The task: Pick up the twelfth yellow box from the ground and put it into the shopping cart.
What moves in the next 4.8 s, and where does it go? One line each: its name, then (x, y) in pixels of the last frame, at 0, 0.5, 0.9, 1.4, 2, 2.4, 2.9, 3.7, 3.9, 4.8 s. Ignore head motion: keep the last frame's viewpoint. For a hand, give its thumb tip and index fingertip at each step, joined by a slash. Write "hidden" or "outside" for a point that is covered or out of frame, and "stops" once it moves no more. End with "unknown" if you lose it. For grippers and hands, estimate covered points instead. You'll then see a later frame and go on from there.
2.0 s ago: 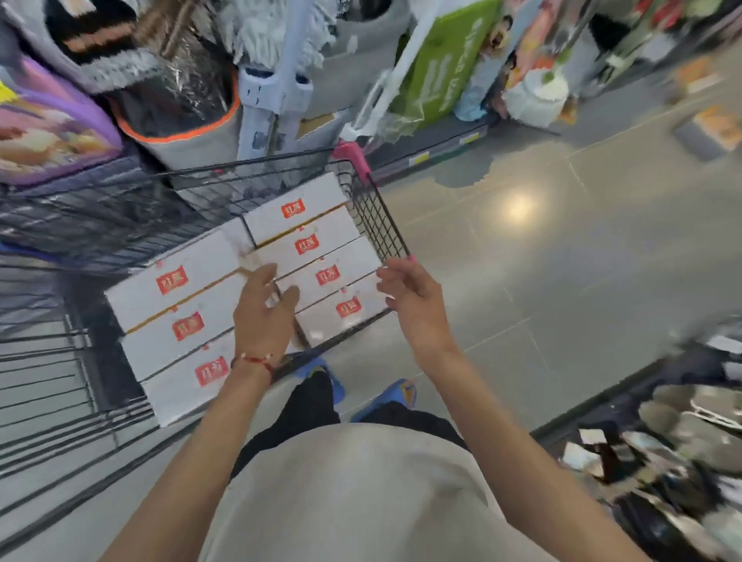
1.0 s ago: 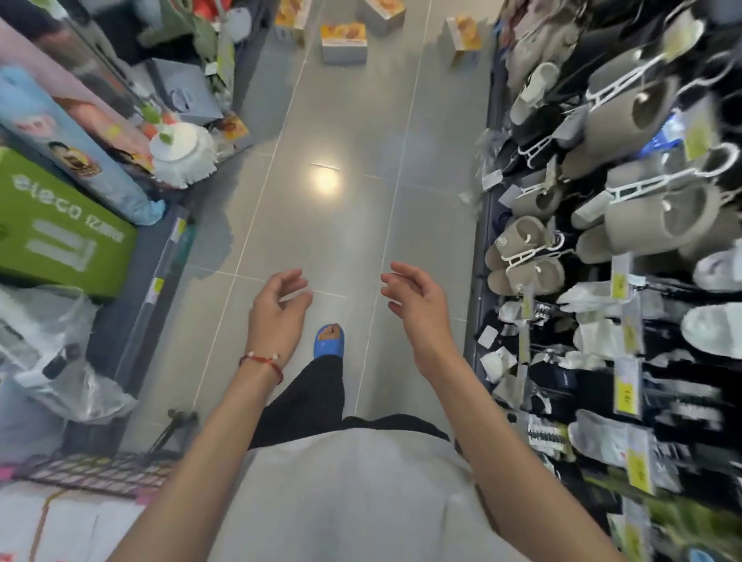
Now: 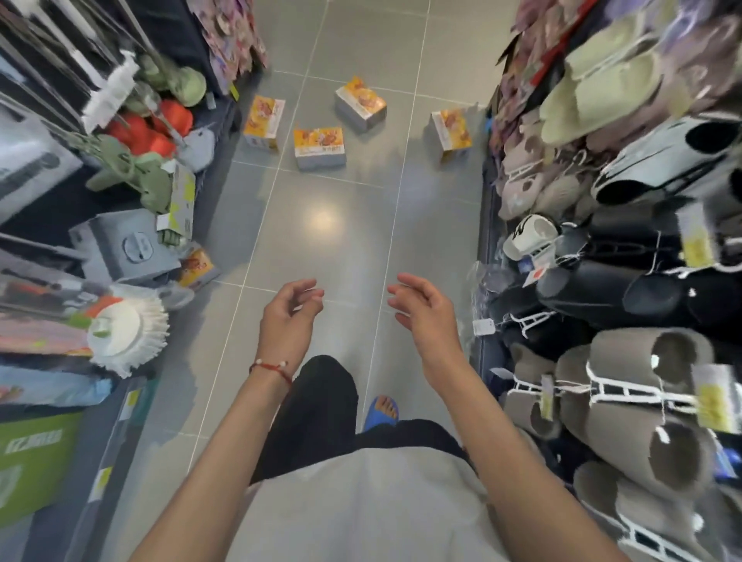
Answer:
yellow and white snack box: (319, 148) (319, 148) (319, 148) (319, 148) (319, 148) (319, 148) (319, 149) (317, 138) (310, 118) (268, 26)
left hand: (316, 303)/(316, 285) (293, 116)/(298, 107) (290, 30)/(294, 22) outside (280, 28)/(283, 30) (292, 85)/(294, 91) (302, 129)/(292, 134) (296, 106)/(297, 122) (285, 87)/(286, 97) outside
right hand: (399, 295)/(395, 279) (359, 109)/(357, 102) (347, 22)/(346, 19) outside (325, 16)/(325, 22) (334, 76)/(331, 73) (338, 127)/(343, 134) (327, 97)/(334, 112) (322, 84)/(330, 91) outside

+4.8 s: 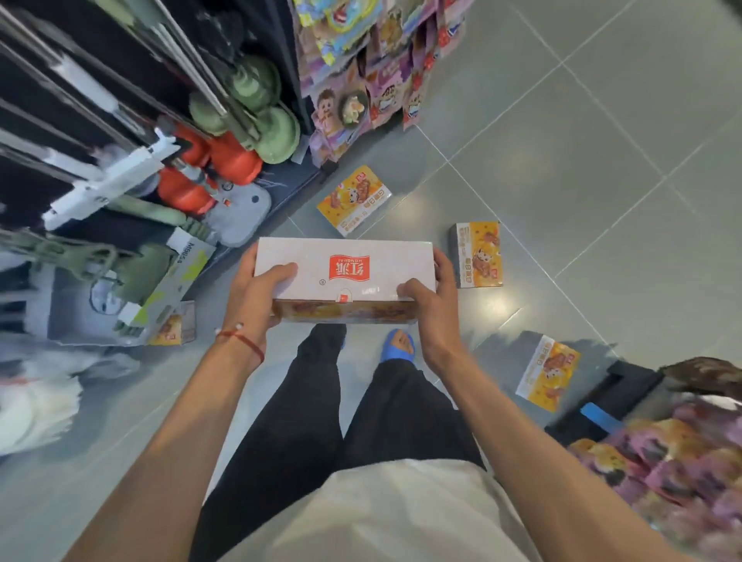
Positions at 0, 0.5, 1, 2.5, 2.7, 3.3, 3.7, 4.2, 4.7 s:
yellow and white snack box: (347, 278) (287, 372) outside outside outside outside outside outside outside
left hand: (291, 269)/(282, 245) (194, 471)/(154, 441) outside outside outside outside outside outside outside
right hand: (398, 284)/(419, 249) (313, 405)/(331, 352) outside outside outside outside outside outside outside

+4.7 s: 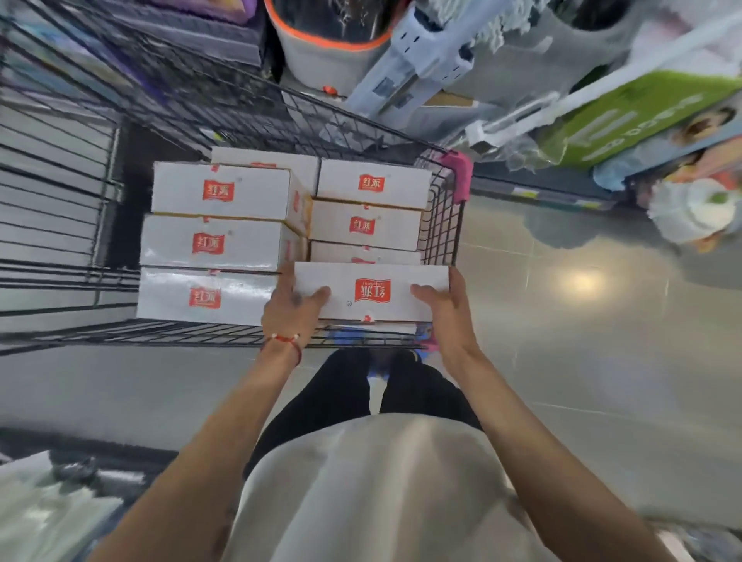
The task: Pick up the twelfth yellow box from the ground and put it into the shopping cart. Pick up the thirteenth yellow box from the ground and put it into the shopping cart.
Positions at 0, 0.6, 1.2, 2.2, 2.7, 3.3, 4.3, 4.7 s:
yellow and white snack box: (371, 292) (349, 310) (342, 301) (327, 264) (327, 264) hidden hidden hidden
left hand: (325, 285)/(296, 261) (318, 310)/(298, 294) (315, 320)/(292, 293) (509, 365)/(528, 347) (739, 495)/outside outside outside outside
right hand: (412, 291)/(431, 263) (393, 325)/(409, 292) (418, 324)/(418, 304) (589, 470)/(590, 456) outside outside outside outside

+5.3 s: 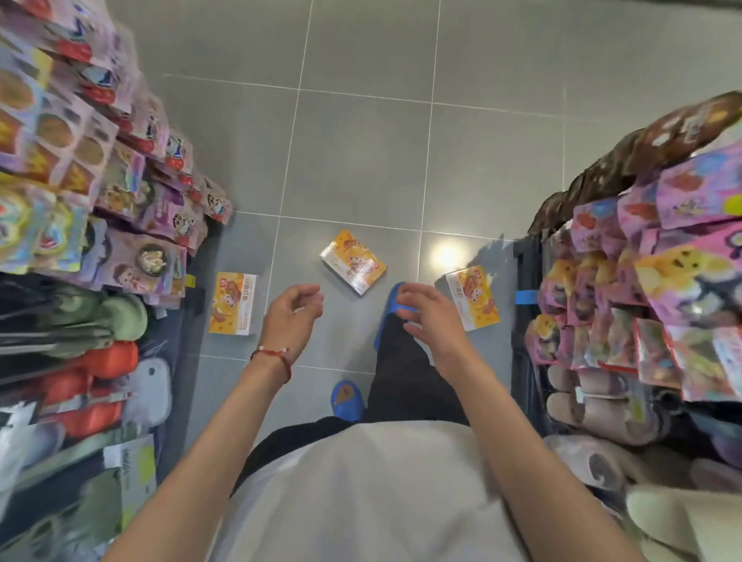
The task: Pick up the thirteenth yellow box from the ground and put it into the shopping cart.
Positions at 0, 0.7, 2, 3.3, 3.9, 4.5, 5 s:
yellow and white snack box: (354, 262) (354, 262) (353, 265) (365, 169) (416, 179) (427, 364) outside
left hand: (319, 305)/(321, 292) (340, 206)/(344, 204) (349, 241)/(349, 247) (332, 119)/(314, 115) (400, 129)/(407, 108) (448, 316)/(480, 300) outside
right hand: (405, 298)/(401, 287) (407, 224)/(406, 234) (379, 258)/(378, 269) (396, 169)/(440, 167) (432, 201)/(480, 208) (418, 418)/(447, 451) outside

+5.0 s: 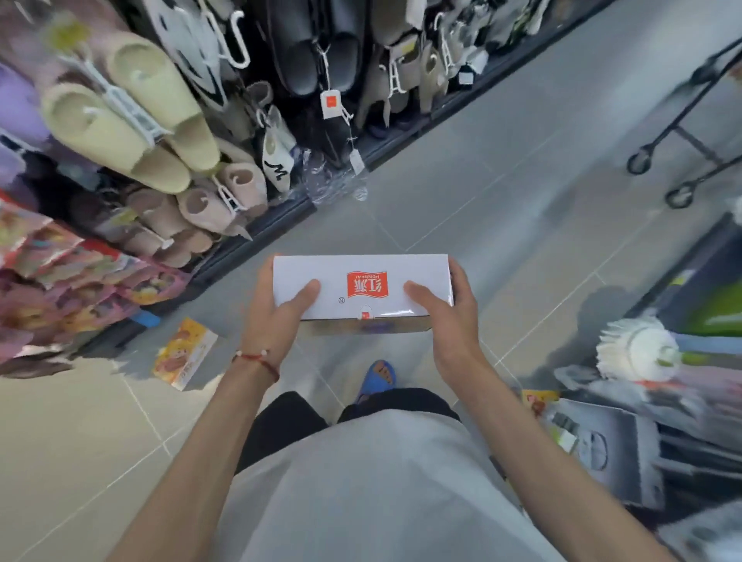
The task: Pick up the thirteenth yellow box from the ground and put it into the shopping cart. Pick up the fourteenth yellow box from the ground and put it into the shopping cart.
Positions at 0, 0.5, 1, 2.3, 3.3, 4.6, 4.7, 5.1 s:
yellow and white snack box: (363, 291) (535, 218) (715, 120) outside outside outside stops
left hand: (314, 281)/(290, 255) (505, 190)/(493, 167) (703, 81)/(701, 60) outside outside outside outside outside
right hand: (406, 288)/(428, 260) (581, 227)/(606, 219) outside outside outside outside outside outside

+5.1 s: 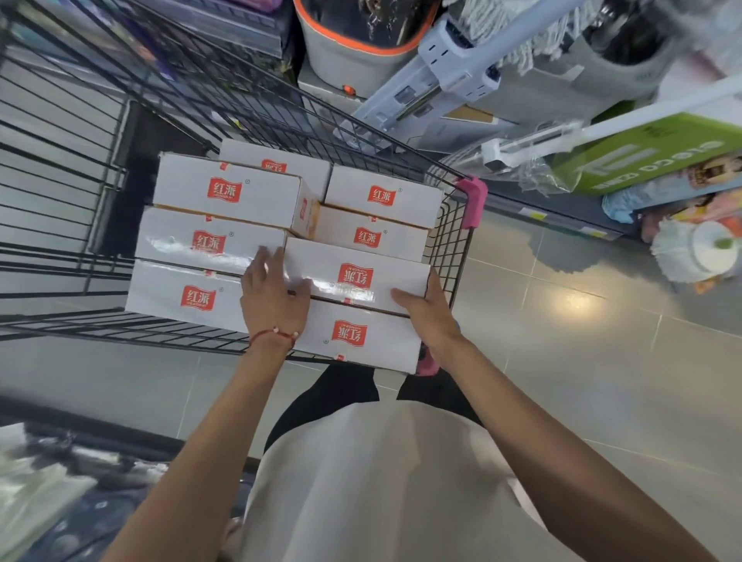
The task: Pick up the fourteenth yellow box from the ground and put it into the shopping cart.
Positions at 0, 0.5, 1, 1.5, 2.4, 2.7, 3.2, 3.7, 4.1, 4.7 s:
left hand: (304, 281)/(279, 251) (332, 293)/(307, 258) (447, 391)/(444, 350) (639, 522)/(657, 495) outside outside outside outside outside outside
right hand: (391, 291)/(409, 265) (435, 313)/(432, 295) (545, 458)/(541, 433) outside outside outside outside outside outside outside

